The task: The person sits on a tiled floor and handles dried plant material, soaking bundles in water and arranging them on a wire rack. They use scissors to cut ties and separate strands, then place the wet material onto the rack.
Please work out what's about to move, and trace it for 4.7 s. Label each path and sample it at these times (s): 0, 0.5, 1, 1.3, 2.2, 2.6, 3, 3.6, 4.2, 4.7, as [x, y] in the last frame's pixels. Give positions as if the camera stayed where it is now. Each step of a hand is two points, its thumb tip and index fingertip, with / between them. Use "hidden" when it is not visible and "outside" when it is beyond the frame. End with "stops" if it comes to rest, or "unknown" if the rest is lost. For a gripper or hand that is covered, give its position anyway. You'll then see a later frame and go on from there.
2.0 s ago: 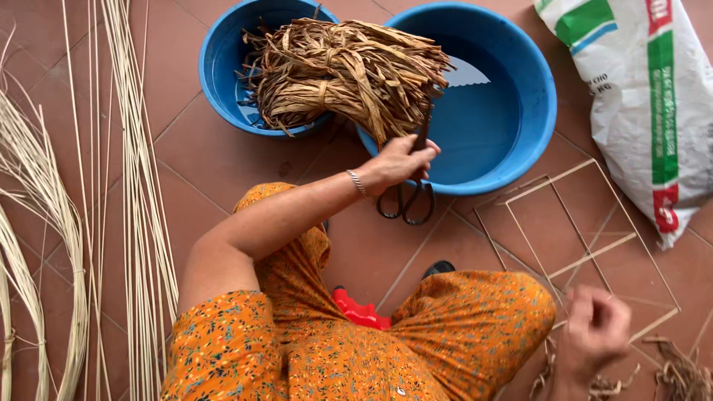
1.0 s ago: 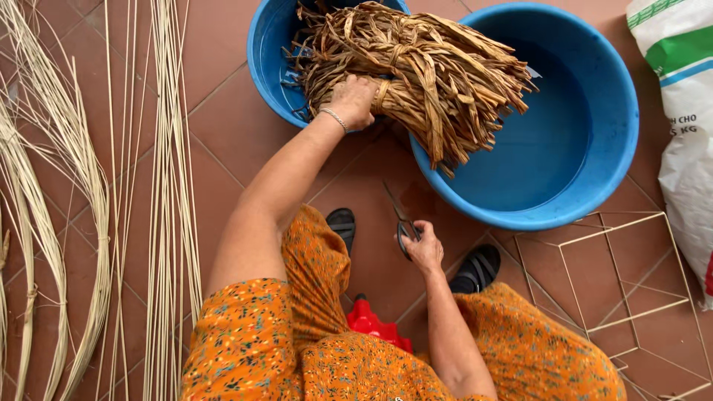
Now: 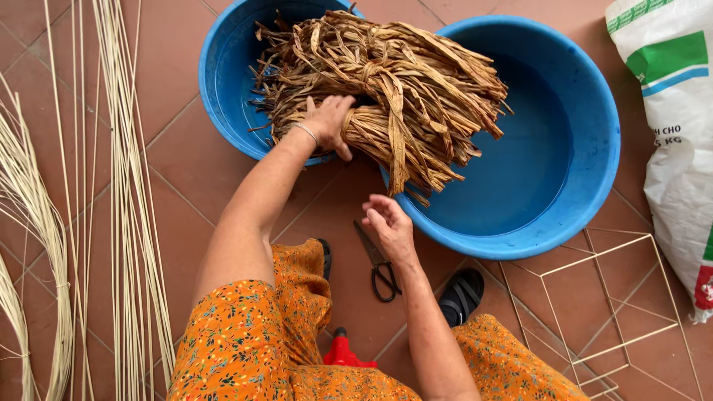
bundle of dried plant stalks: [354, 128] [354, 125] [353, 112] [356, 146] [363, 172] [395, 133] [368, 151] stops
left hand: [351, 156]/[354, 98] [350, 125]/[355, 118] [366, 106]/[368, 93] [340, 159]/[367, 140] [353, 166]/[351, 165] [362, 135]/[369, 121] [325, 168]/[329, 138] [361, 159]/[356, 159] [359, 155]/[351, 160] [356, 157]/[354, 161]
right hand: [371, 212]/[372, 198] [428, 149]/[442, 122] [432, 166]/[475, 113] [387, 198]/[400, 140] [385, 219]/[381, 154] [398, 164]/[428, 148] [390, 188]/[399, 165] [365, 166]/[369, 168] [368, 173]/[369, 159] [366, 174]/[367, 163]

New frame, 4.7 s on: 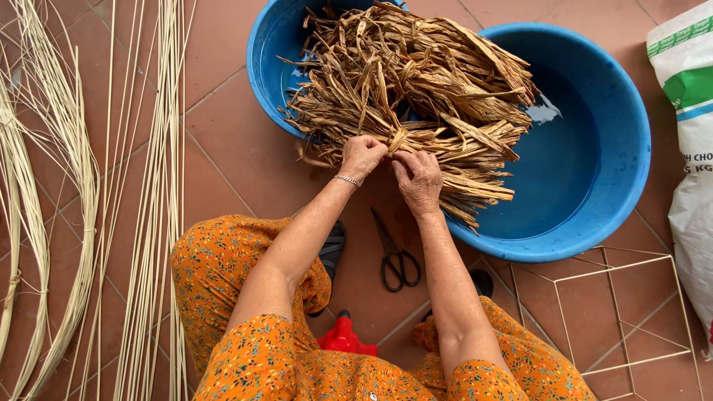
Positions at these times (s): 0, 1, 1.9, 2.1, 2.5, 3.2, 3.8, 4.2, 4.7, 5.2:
thin dried plant strand: [398, 140] [402, 137] [403, 141] [402, 145] [402, 145] [403, 144] [411, 145] [434, 141] [543, 145] [552, 191]
left hand: [385, 148]/[383, 152] [388, 151]/[388, 140] [390, 153]/[394, 148] [386, 150]/[391, 147] [381, 147]/[384, 147] [374, 131]/[373, 129] [395, 161]/[393, 157] [387, 182]/[390, 186] [425, 169]/[427, 169] [538, 173]/[535, 167]
right hand: [395, 164]/[398, 153] [397, 155]/[401, 154] [399, 164]/[406, 157] [405, 167]/[410, 165] [434, 161]/[439, 153] [418, 152]/[417, 148] [427, 130]/[429, 130] [477, 126]/[473, 127] [570, 137]/[567, 140] [536, 225]/[546, 196]

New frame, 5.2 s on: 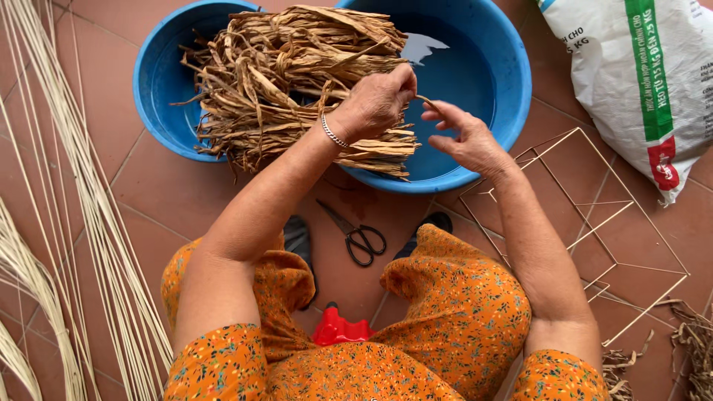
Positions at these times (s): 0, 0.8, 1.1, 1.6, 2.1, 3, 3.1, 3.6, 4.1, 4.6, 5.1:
large tied bunch of dried plant stalks: [301, 50] [301, 50] [301, 50] [301, 50] [301, 50] [302, 55] [302, 55] [303, 55] [249, 19] [247, 52] [247, 52]
thin dried plant strand: [423, 100] [494, 109] [500, 123] [502, 131] [506, 104] [424, 114] [424, 114] [425, 117] [427, 94] [433, 117] [436, 128]
left hand: [410, 91]/[406, 87] [451, 160]/[450, 165] [445, 160]/[448, 163] [445, 162]/[449, 159] [458, 158]/[468, 150] [302, 103]/[317, 18] [306, 98]/[314, 13] [305, 81]/[299, 17] [240, 43]/outside [308, 105]/[293, 87] [315, 158]/[315, 97]
right hand: [432, 137]/[429, 110] [461, 140]/[458, 140] [468, 269]/[464, 274] [454, 334]/[457, 335] [514, 200]/[531, 178] [375, 170]/[357, 114] [378, 177]/[358, 114] [375, 161]/[356, 109] [380, 134]/[358, 111] [379, 154]/[367, 107] [374, 169]/[364, 123]

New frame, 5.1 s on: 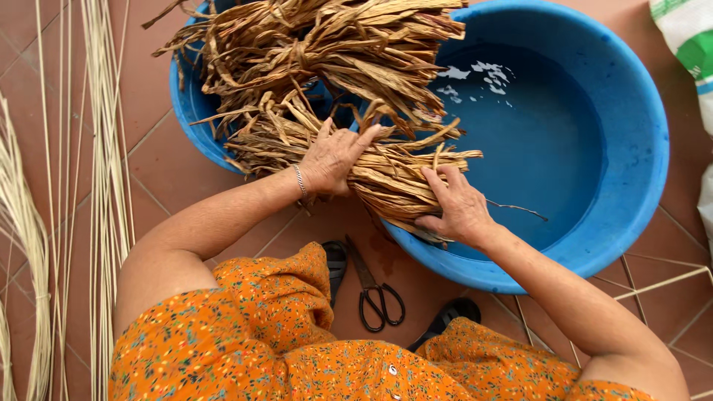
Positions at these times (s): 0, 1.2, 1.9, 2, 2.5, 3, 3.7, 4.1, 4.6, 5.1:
bundle of dried plant stalks: [362, 162] [548, 98] [533, 124] [533, 124] [533, 124] [533, 124] [533, 124] [533, 124] [510, 109] [510, 129]
thin dried plant strand: [515, 207] [702, 235] [473, 245] [495, 243] [448, 243] [455, 244] [554, 204] [603, 234] [503, 263] [503, 263]
left hand: [355, 189]/[376, 122] [493, 87]/[539, 66] [444, 186]/[455, 166] [453, 188]/[468, 163] [468, 184]/[467, 188] [476, 197]/[468, 204] [485, 222]/[478, 230] [426, 221]/[425, 221] [468, 131]/[447, 118] [510, 138]/[503, 121]
right hand: [420, 225]/[424, 168] outside [452, 215]/[446, 218] [476, 205]/[474, 204] [449, 214]/[447, 220] [479, 195]/[464, 203] [631, 172]/[614, 174] outside [551, 94]/[554, 81] [512, 150]/[507, 145]

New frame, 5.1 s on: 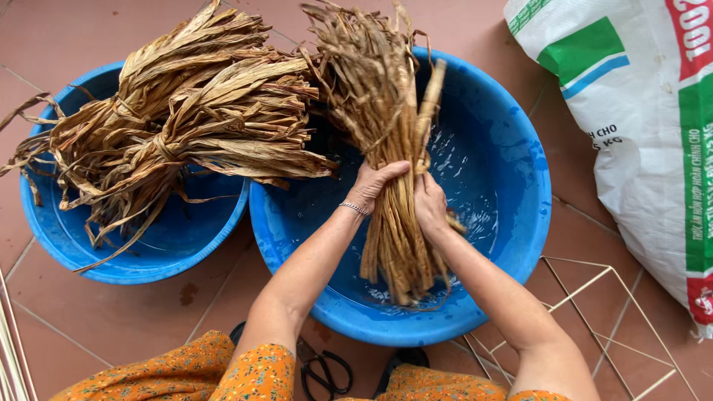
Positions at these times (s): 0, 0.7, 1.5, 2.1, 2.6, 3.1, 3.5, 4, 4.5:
bundle of dried plant stalks: [396, 162] [449, 174] stops
long dried plant strand: hidden [456, 199] [385, 205] [389, 196] [447, 193] [502, 221] [531, 239] [473, 238] [465, 239]
left hand: [406, 165]/[400, 147] [410, 154]/[395, 130] [373, 213]/[373, 194] [386, 198]/[394, 206] [427, 222]/[432, 235] [435, 266]/[435, 269] [394, 280]/[389, 280] [375, 224]/[369, 223] [357, 213]/[348, 198]
right hand: [418, 171]/[415, 166] [438, 204]/[435, 203] [405, 217]/[406, 205] [393, 199]/[389, 191] [476, 150]/[464, 157] [623, 148]/[599, 150] [690, 181]/[674, 181] [422, 235]/[427, 231] [423, 265]/[411, 255]

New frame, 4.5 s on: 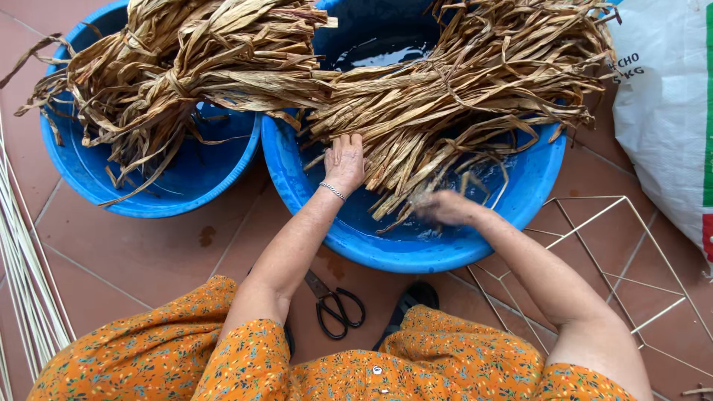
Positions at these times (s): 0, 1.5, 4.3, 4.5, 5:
bundle of dried plant stalks: [448, 95] [448, 95] [448, 95] [448, 95] [474, 92]
long dried plant strand: [474, 184] [390, 149] [543, 183] [524, 168] [519, 175]
left hand: [364, 161]/[356, 145] [383, 137]/[387, 126] [304, 119]/[300, 115] [308, 82]/[305, 63] [418, 110]/[398, 65]
right hand: [431, 211]/[419, 203] [384, 154]/[389, 141] [614, 100]/[624, 102] [454, 165]/[459, 155] [468, 157]/[481, 166]

